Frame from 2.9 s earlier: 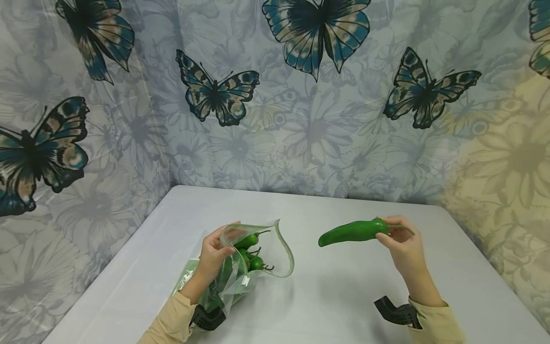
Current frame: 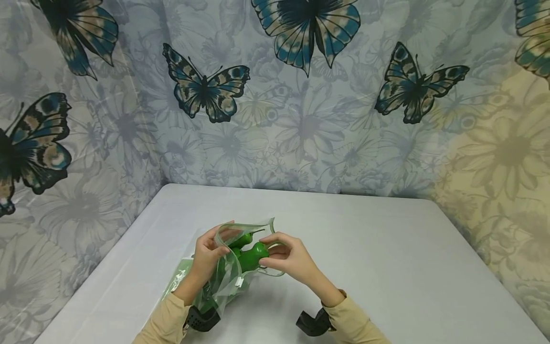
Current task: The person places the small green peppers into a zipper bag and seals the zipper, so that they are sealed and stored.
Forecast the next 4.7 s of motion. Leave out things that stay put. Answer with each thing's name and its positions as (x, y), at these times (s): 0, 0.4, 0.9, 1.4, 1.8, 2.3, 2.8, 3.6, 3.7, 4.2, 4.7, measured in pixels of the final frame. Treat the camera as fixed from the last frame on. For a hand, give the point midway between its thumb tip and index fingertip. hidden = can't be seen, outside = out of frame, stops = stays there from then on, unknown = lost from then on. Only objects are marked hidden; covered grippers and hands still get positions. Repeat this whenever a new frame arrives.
clear zipper bag with green dinosaur print: (220, 271) (219, 273) (218, 273) (219, 274) (225, 274) (228, 279) (232, 285) (236, 285) (234, 286) (237, 282) (237, 278)
long green pepper: (247, 260) (242, 264) (233, 270) (229, 273) hidden hidden hidden hidden hidden hidden hidden
left hand: (238, 236) (239, 238) (241, 238) (242, 239) (250, 242) (279, 256) (298, 266) (314, 307) stops
right hand: (268, 253) (265, 257) (255, 266) (254, 262) (295, 256) (316, 268) (322, 275) (334, 281) (334, 283) (324, 307) (316, 332)

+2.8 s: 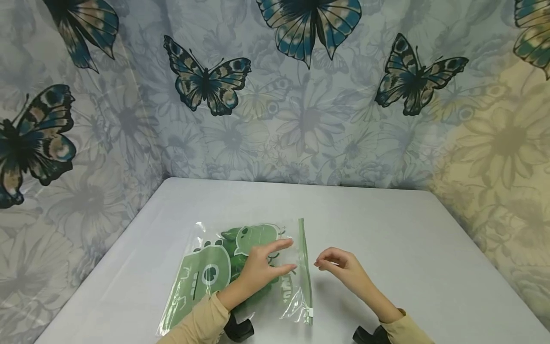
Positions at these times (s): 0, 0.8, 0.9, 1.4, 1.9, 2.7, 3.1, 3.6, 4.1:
left hand: (301, 255) (317, 294) (317, 295) (315, 297) (316, 298) (315, 299) (316, 299) (316, 306) (316, 306)
right hand: (325, 263) (336, 269) (336, 271) (326, 294) (319, 317) (318, 306) (317, 287) (313, 262) (310, 240)

